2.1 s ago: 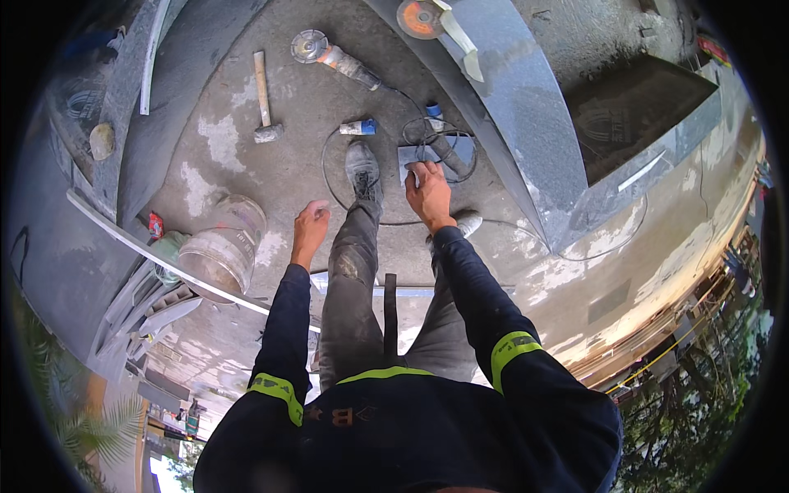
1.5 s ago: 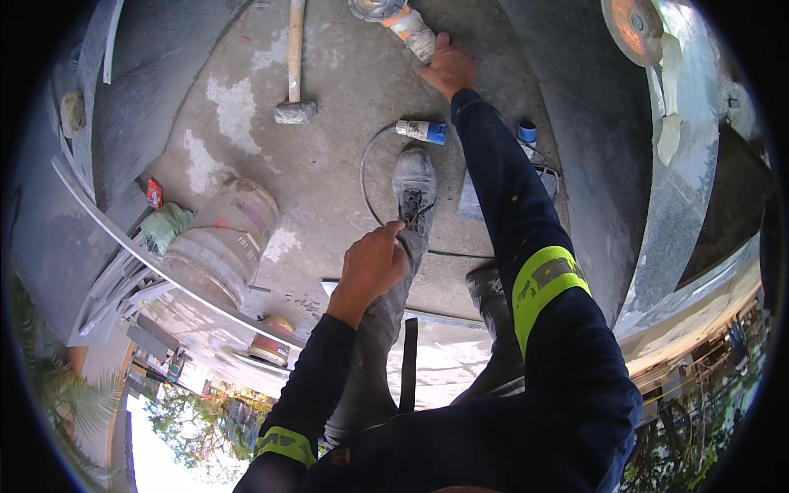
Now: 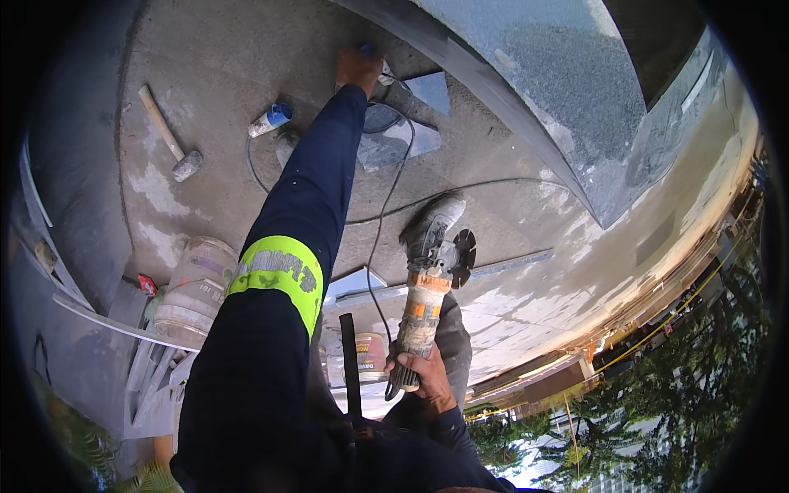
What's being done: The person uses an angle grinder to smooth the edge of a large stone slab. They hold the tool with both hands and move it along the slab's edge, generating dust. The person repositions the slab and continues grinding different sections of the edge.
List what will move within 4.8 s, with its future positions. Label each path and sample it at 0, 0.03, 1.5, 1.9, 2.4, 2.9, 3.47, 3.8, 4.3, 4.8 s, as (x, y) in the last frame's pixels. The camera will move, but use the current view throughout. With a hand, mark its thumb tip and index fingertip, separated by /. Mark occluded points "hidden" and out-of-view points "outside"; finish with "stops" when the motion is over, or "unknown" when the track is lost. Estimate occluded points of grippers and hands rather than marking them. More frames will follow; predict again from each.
orange and white angle grinder: (423, 308) (425, 307) (403, 299) outside outside outside outside outside outside outside
blue and white extension cord socket: (270, 120) (270, 120) (260, 146) (238, 313) (279, 392) (420, 479) outside outside outside outside
blue and white grinder power plug: (377, 64) (379, 68) (358, 284) (371, 407) outside outside outside outside (462, 491) (459, 487)
left hand: (382, 54)/(360, 58) (383, 59)/(360, 61) (254, 140)/(257, 139) (224, 282)/(223, 280) (241, 330)/(250, 314) (385, 416)/(379, 386) (443, 456)/(438, 415) (423, 439)/(424, 420) (428, 474)/(447, 452) (453, 471)/(439, 450)
right hand: (398, 355)/(399, 335) (399, 354)/(400, 332) (382, 336)/(381, 321) (408, 427)/(405, 408) outside/(461, 489) outside outside/(515, 491) outside/(516, 489) outside (510, 480)/(507, 463)

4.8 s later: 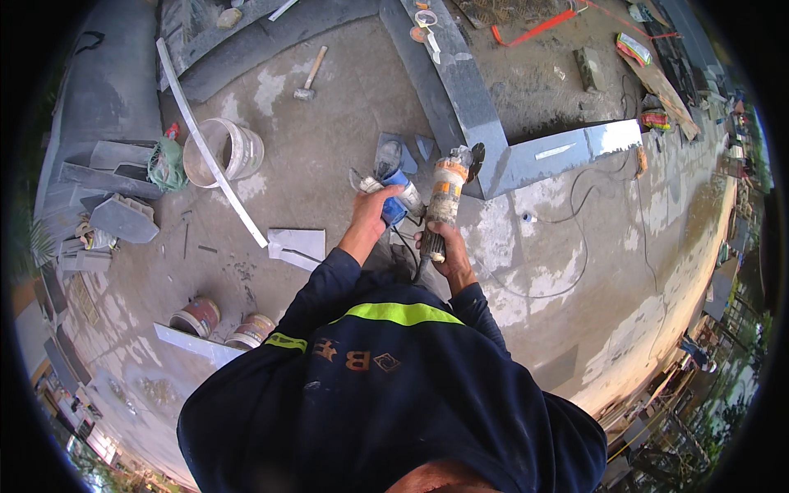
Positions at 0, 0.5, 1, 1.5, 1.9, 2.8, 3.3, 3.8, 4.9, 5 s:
orange and white angle grinder: (446, 197) (447, 182) (456, 196) (450, 195) (451, 202) (430, 203) (424, 197) (422, 196) (426, 200) (429, 198)
blue and white extension cord socket: (386, 205) (376, 199) (382, 201) (382, 203) (351, 183) (361, 180) (356, 180) (360, 181) (352, 166) (346, 162)
blue and white grinder power plug: (404, 191) (409, 192) (410, 188) (412, 191) (405, 206) (390, 209) (383, 204) (380, 205) (378, 196) (372, 192)
left hand: (400, 188)/(394, 179) (398, 183)/(402, 178) (404, 186)/(401, 178) (411, 191)/(407, 180) (334, 154)/(348, 163) (351, 145)/(353, 156) (346, 148)/(348, 155) (355, 154)/(354, 158) (366, 154)/(357, 157) (359, 149)/(351, 154)
right hand: (432, 224)/(428, 218) (431, 218)/(428, 208) (443, 222)/(433, 212) (443, 221)/(432, 214) (441, 229)/(427, 223) (419, 223)/(409, 223) (414, 218)/(402, 216) (412, 216)/(397, 214) (415, 218)/(406, 216) (419, 215)/(409, 213)

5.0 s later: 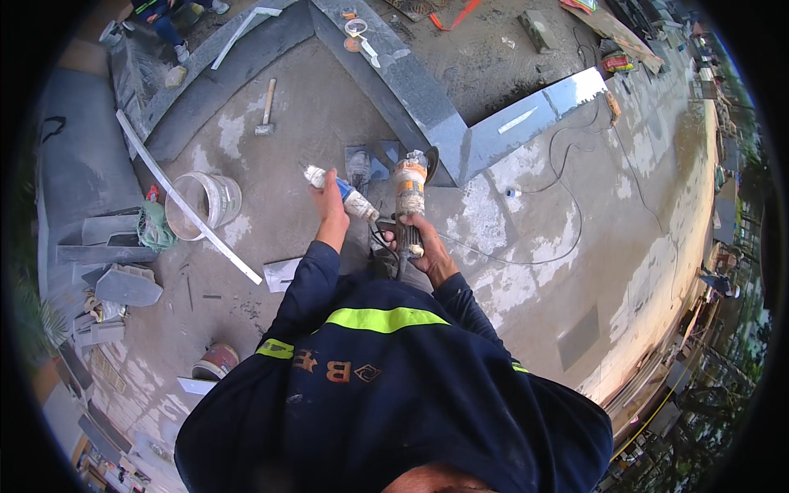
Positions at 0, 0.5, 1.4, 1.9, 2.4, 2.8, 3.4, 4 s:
orange and white angle grinder: (411, 197) (462, 126) (481, 103) (463, 98) (412, 54) stops
blue and white extension cord socket: (327, 182) (312, 164) (340, 111) stops
blue and white grinder power plug: (357, 205) (336, 171) (355, 108) stops
left hand: (334, 168)/(328, 174) (320, 145)/(314, 152) (348, 107)/(337, 109) (464, 92)/(462, 98) (415, 52)/(416, 55) (407, 43)/(408, 50) (404, 46)/(404, 54) (402, 48)/(402, 55)
right hand: (405, 216)/(396, 216) (458, 138)/(448, 139) (482, 113)/(472, 118) (471, 111)/(463, 114) (422, 86)/(432, 57) (419, 79)/(425, 53) stops

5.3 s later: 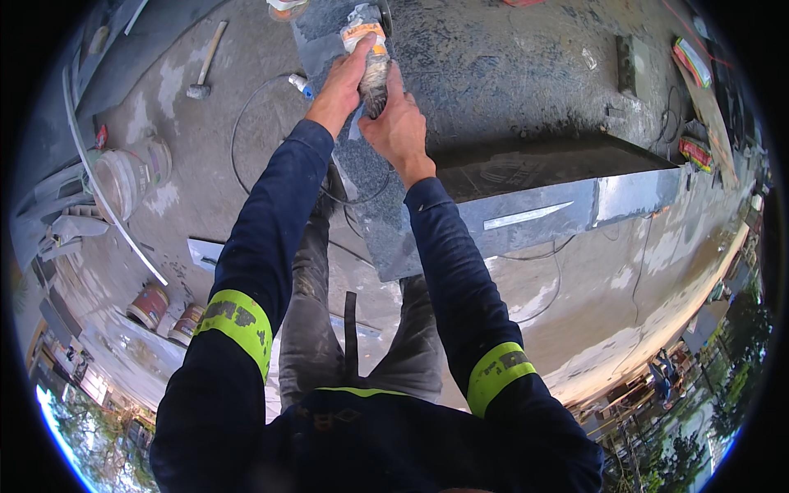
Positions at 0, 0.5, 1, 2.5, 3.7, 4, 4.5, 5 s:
orange and white angle grinder: (370, 58) (369, 60) (372, 64) (373, 68) (378, 87) (379, 88) (380, 92) (382, 98)
left hand: (369, 36)/(375, 46) (373, 38)/(377, 49) (373, 42)/(376, 54) (373, 46)/(379, 55) (378, 63)/(384, 72) (380, 65)/(384, 75) (380, 71)/(385, 80) (381, 76)/(386, 84)
right hand: (367, 121)/(399, 65) (368, 122)/(400, 68) (369, 127)/(400, 72) (369, 133)/(400, 77) (374, 154)/(405, 97) (376, 155)/(406, 99) (377, 160)/(407, 104) (379, 165)/(408, 109)

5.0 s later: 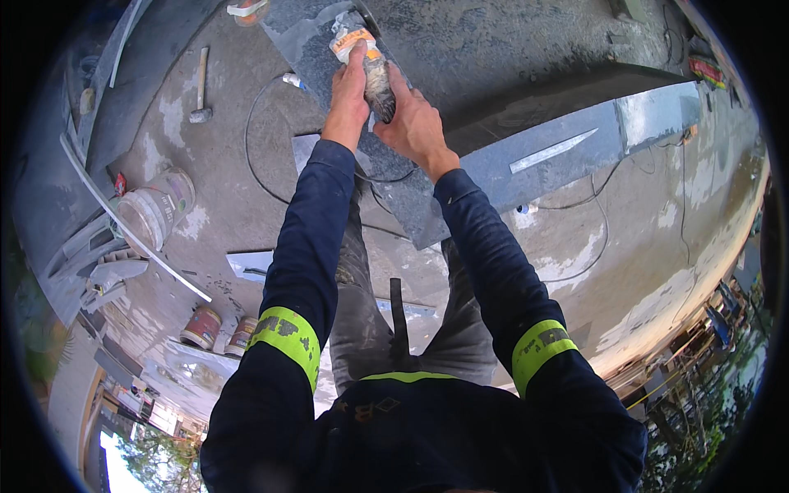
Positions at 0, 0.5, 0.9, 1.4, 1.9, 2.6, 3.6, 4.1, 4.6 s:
orange and white angle grinder: (366, 63) (369, 67) (370, 70) (374, 75) (376, 78) (380, 84) (388, 95) (390, 99) (385, 92)
left hand: (359, 42)/(369, 51) (363, 46)/(371, 54) (365, 50)/(374, 57) (367, 54)/(377, 61) (369, 58)/(379, 65) (374, 64)/(383, 70) (377, 74)/(387, 79) (381, 80)/(389, 84) (383, 66)/(385, 75)
right hand: (381, 127)/(395, 65) (383, 131)/(398, 69) (386, 135)/(399, 73) (389, 140)/(403, 77) (391, 143)/(405, 81) (395, 150)/(410, 90) (401, 161)/(416, 100) (404, 166)/(419, 106) (401, 157)/(414, 96)

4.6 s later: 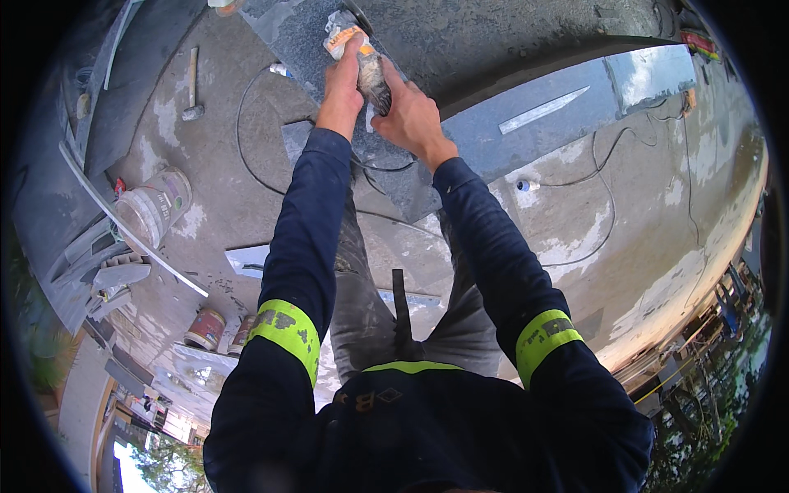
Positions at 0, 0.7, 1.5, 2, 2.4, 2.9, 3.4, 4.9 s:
orange and white angle grinder: (360, 59) (365, 69) (373, 77) (375, 81) (416, 86) (471, 169) (367, 56) (337, 34)
left hand: (356, 35)/(362, 47) (363, 47)/(369, 56) (370, 55)/(365, 72) (369, 61)/(375, 71) (430, 69)/(420, 75) (482, 149)/(473, 151) (368, 32)/(380, 43) (334, 12)/(350, 28)
right hand: (380, 120)/(388, 59) (384, 135)/(392, 70) (391, 140)/(401, 80) (396, 146)/(405, 86) (412, 160)/(448, 104) (469, 247)/(501, 185) (387, 125)/(408, 58) (347, 83)/(369, 25)

